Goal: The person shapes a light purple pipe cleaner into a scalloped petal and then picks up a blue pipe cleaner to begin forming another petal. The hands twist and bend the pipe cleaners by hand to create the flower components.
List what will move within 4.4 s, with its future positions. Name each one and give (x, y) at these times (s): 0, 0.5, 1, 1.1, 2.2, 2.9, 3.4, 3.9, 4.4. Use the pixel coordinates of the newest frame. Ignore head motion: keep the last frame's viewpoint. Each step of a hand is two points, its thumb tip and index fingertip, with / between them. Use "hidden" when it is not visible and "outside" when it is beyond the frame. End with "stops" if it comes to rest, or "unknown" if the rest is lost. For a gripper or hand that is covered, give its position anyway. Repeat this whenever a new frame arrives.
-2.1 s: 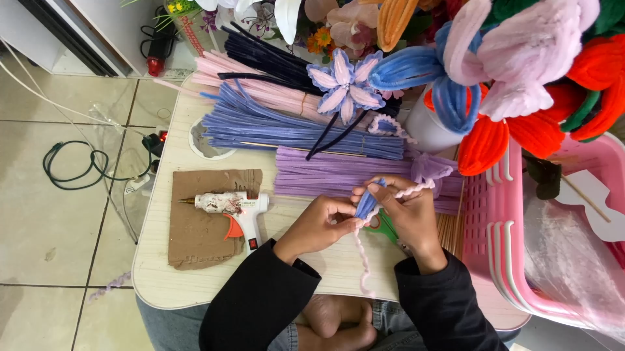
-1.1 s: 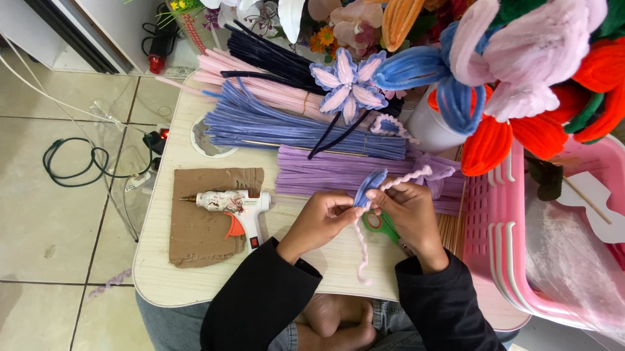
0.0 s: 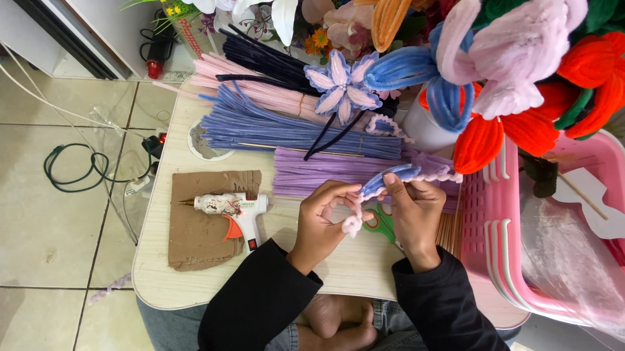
blue pipe cleaner petal with wavy pale pink edging: (386, 182) (385, 184) (369, 193) (367, 196) (367, 183) (366, 182) (343, 181) (335, 186) (338, 189)
left hand: (372, 213)/(363, 187) (361, 201)/(363, 192) (356, 219)/(356, 212) (360, 227)/(353, 219) (357, 192)/(355, 181) (365, 204)/(359, 177) (350, 177)/(351, 170) (332, 168)/(341, 160) (338, 172)/(347, 165)
right hand: (387, 174)/(387, 184) (384, 176)/(382, 185) (366, 193)/(369, 200) (359, 199)/(367, 208) (364, 188)/(363, 190) (382, 173)/(382, 177) (362, 186)/(363, 191) (348, 196)/(343, 200) (354, 205)/(346, 212)

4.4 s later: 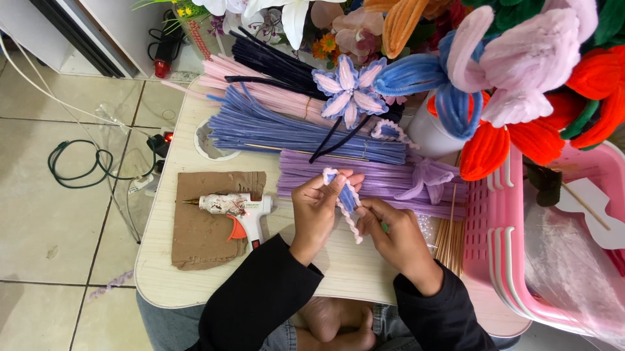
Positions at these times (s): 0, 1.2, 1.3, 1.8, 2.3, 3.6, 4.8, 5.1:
blue pipe cleaner petal with wavy pale pink edging: (344, 192) (336, 185) (334, 182) (339, 182) (340, 186) (346, 178) (340, 180) (329, 188)
left hand: (345, 175)/(353, 169) (338, 172)/(345, 164) (334, 170)/(341, 162) (354, 186)/(352, 178) (349, 184)/(350, 178) (342, 182)/(350, 165) (349, 190)/(347, 189) (356, 192)/(350, 194)
right hand: (360, 208)/(351, 215) (342, 202)/(345, 195) (342, 201)/(345, 194) (352, 201)/(353, 191) (362, 195)/(358, 196) (353, 196)/(346, 204) (356, 194)/(347, 196) (352, 197)/(343, 199)

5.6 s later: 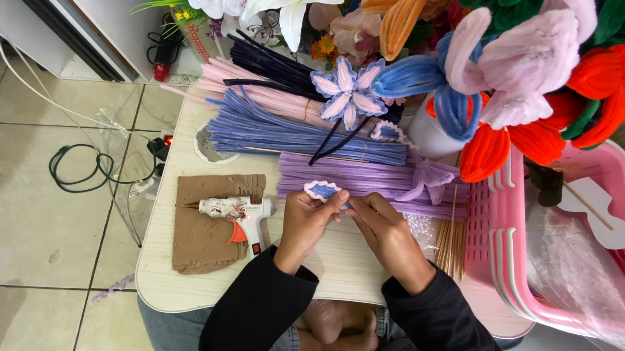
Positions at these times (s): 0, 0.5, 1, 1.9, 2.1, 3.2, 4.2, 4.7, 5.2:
blue pipe cleaner petal with wavy pale pink edging: (325, 192) (330, 191) (336, 191) (336, 189) (336, 190) (346, 182) (334, 186) (325, 187) (345, 191)
left hand: (351, 192)/(344, 204) (350, 190)/(346, 196) (329, 178)/(336, 185) (318, 177)/(318, 178) (317, 178)/(319, 182) (364, 197)/(355, 192) (351, 184)/(347, 188) (345, 194)/(351, 193) (362, 194)/(350, 210)
right hand: (349, 210)/(345, 201) (357, 204)/(354, 199) (358, 202)/(355, 196) (361, 201)/(357, 193) (360, 201)/(357, 194) (370, 198)/(363, 190) (369, 198)/(370, 192) (353, 216)/(355, 206) (372, 196)/(374, 192)

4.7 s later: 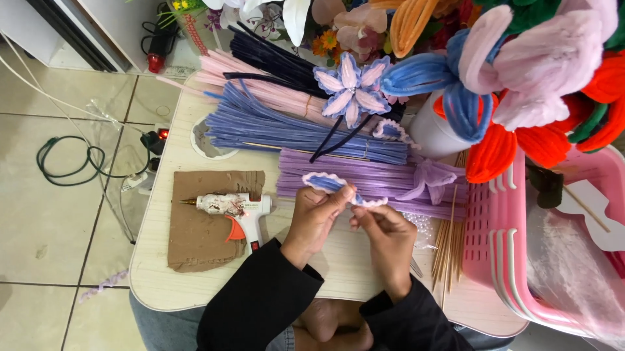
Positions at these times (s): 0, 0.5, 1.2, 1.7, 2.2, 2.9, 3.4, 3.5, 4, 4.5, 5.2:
blue pipe cleaner petal with wavy pale pink edging: (328, 184) (348, 189) (324, 182) (339, 187) (346, 196) (338, 189) (330, 189) (332, 187) (340, 194) (348, 191) (374, 194)
left hand: (349, 192)/(355, 191) (366, 193)/(353, 208) (350, 181)/(345, 191) (362, 198)/(359, 202) (365, 206)/(352, 216) (361, 194)/(357, 190) (353, 188)/(351, 195) (353, 191)/(351, 196) (360, 199)/(354, 205) (364, 197)/(361, 205) (372, 206)/(367, 225)
right hand: (356, 215)/(358, 205) (376, 194)/(378, 191) (354, 208)/(352, 208) (371, 199)/(368, 202) (371, 204)/(366, 201) (360, 202)/(366, 186) (358, 200)/(354, 198) (358, 202)/(352, 200) (365, 215)/(359, 215) (371, 210)/(366, 212) (381, 189)/(375, 169)

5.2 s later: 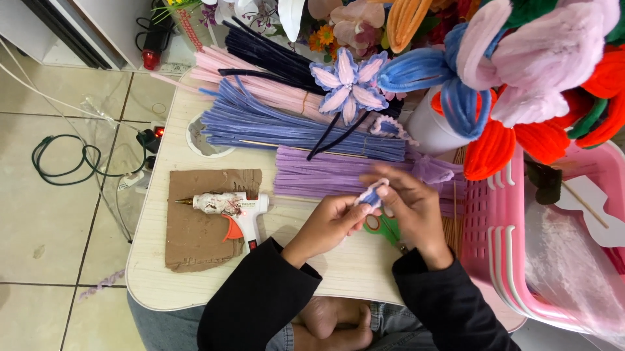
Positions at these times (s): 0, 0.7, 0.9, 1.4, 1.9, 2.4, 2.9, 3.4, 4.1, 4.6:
blue pipe cleaner petal with wavy pale pink edging: (371, 194) (373, 192) (370, 194) (370, 197) (357, 193) (357, 196) (358, 197) (361, 201) (360, 201) (356, 201)
left hand: (370, 206)/(365, 225) (363, 207)/(365, 226) (362, 203)/(364, 221) (364, 205)/(363, 225) (354, 192)/(353, 185) (353, 191)/(356, 188) (351, 190)/(352, 186) (359, 197)/(358, 193) (354, 191)/(353, 193) (364, 196)/(370, 198)
right hand: (378, 188)/(372, 168) (368, 184)/(364, 164) (362, 186)/(356, 172) (357, 193)/(350, 180) (362, 186)/(360, 177) (362, 187)/(362, 178) (364, 187)/(363, 182) (361, 192)/(360, 185) stops

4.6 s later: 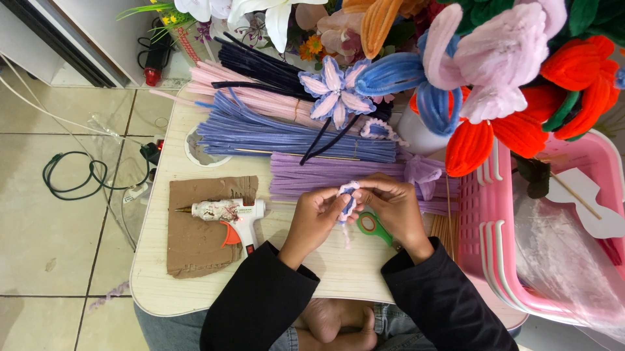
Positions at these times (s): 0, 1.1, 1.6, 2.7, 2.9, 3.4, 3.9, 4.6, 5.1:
blue pipe cleaner petal with wavy pale pink edging: (348, 201) (355, 207) (357, 199) (356, 188) (358, 188) (356, 179) (352, 184) (364, 185) (365, 186)
left hand: (355, 196)/(361, 198) (363, 212)/(365, 211) (350, 204)/(350, 214) (344, 198)/(349, 211) (345, 198)/(351, 213) (341, 191)/(349, 205) (339, 187)/(346, 178) (356, 202)/(358, 201) (358, 198)/(359, 212)
right hand: (353, 193)/(353, 185) (361, 190)/(357, 188) (357, 193)/(349, 181) (366, 178)/(354, 162) (372, 176)/(361, 164) (354, 189)/(346, 164) (360, 194)/(359, 180) (374, 178)/(358, 164) (364, 182)/(367, 169)

